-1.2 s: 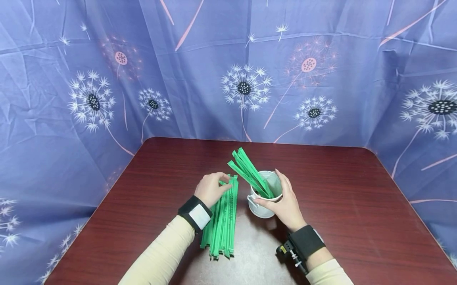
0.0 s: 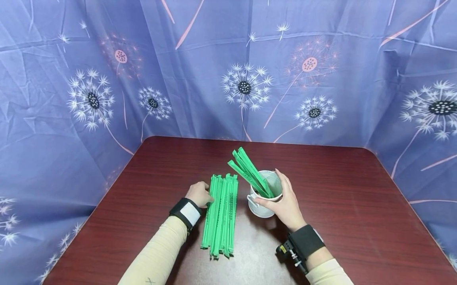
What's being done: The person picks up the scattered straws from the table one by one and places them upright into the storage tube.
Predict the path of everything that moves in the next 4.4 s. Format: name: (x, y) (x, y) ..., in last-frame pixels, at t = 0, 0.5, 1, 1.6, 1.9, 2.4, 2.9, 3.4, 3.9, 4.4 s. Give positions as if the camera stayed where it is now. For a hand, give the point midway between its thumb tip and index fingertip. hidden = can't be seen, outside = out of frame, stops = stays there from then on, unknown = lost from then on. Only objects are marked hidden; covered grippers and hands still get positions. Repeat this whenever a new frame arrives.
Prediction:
green paper-wrapped straw: (209, 212) (208, 208) (218, 187) (223, 162) (226, 163) (239, 171) (247, 177) (251, 180) stops
left hand: (213, 194) (213, 193) (223, 167) (216, 152) (218, 152) (233, 164) (243, 174) (248, 179) (247, 181) (225, 185)

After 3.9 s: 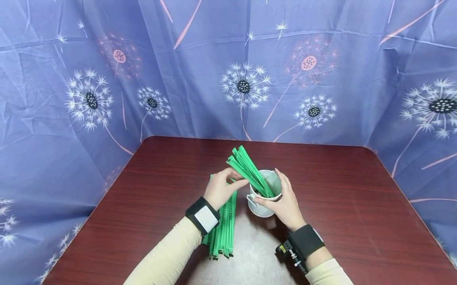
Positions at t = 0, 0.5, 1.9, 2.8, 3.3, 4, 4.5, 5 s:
green paper-wrapped straw: hidden hidden (208, 216) (222, 172) (228, 164) (248, 177) (251, 181) (251, 181)
left hand: (247, 180) (225, 185) (219, 197) (221, 161) (227, 159) (248, 177) (252, 182) (247, 182)

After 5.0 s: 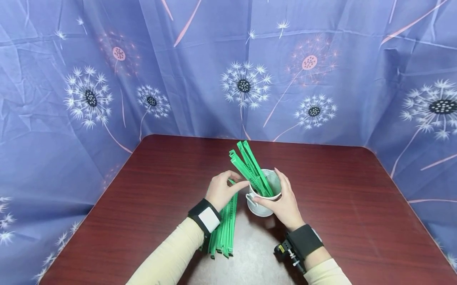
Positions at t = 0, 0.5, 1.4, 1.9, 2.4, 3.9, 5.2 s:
green paper-wrapped straw: hidden (204, 215) (211, 188) (221, 163) (216, 157) (248, 179) (248, 179)
left hand: (246, 181) (214, 193) (219, 166) (210, 147) (204, 143) (244, 175) (215, 194)

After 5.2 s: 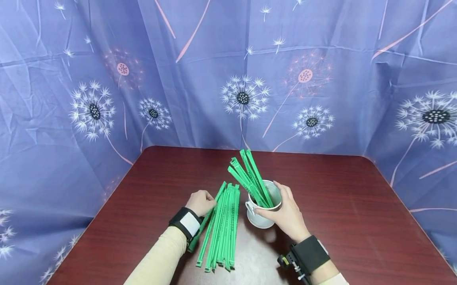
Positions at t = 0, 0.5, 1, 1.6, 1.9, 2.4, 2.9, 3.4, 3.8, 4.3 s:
green paper-wrapped straw: (208, 216) (214, 222) (213, 195) (219, 168) (222, 169) (238, 181) (247, 188) stops
left hand: (216, 204) (222, 205) (219, 180) (215, 161) (221, 164) (238, 180) (250, 190) (238, 193) (219, 204) (219, 205)

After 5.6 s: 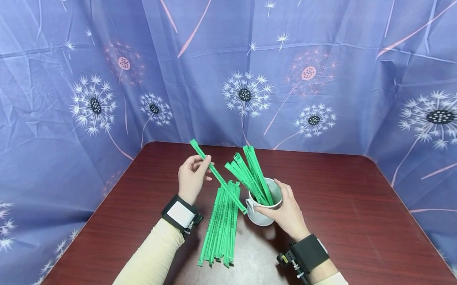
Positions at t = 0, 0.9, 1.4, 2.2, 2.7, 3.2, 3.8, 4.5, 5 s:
green paper-wrapped straw: (218, 177) (228, 172) (242, 182) (247, 189) (247, 189) (247, 189) hidden hidden hidden
green paper-wrapped straw: hidden hidden hidden hidden (212, 225) (213, 222) (225, 188) (220, 171) (221, 169)
left hand: (212, 158) (218, 160) (237, 175) (228, 197) (220, 203) (219, 204) (217, 170) (208, 159) (212, 160)

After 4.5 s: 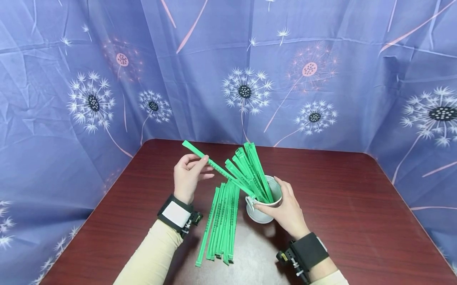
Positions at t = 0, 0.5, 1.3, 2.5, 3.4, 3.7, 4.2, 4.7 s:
green paper-wrapped straw: (219, 169) (220, 168) (246, 186) (245, 184) (245, 184) hidden hidden hidden
green paper-wrapped straw: (207, 226) (207, 226) (207, 226) (208, 218) (220, 172) (218, 167) (238, 177) (245, 183)
left hand: (208, 157) (211, 158) (242, 184) (217, 193) (200, 155) (199, 154) (223, 166) (238, 175)

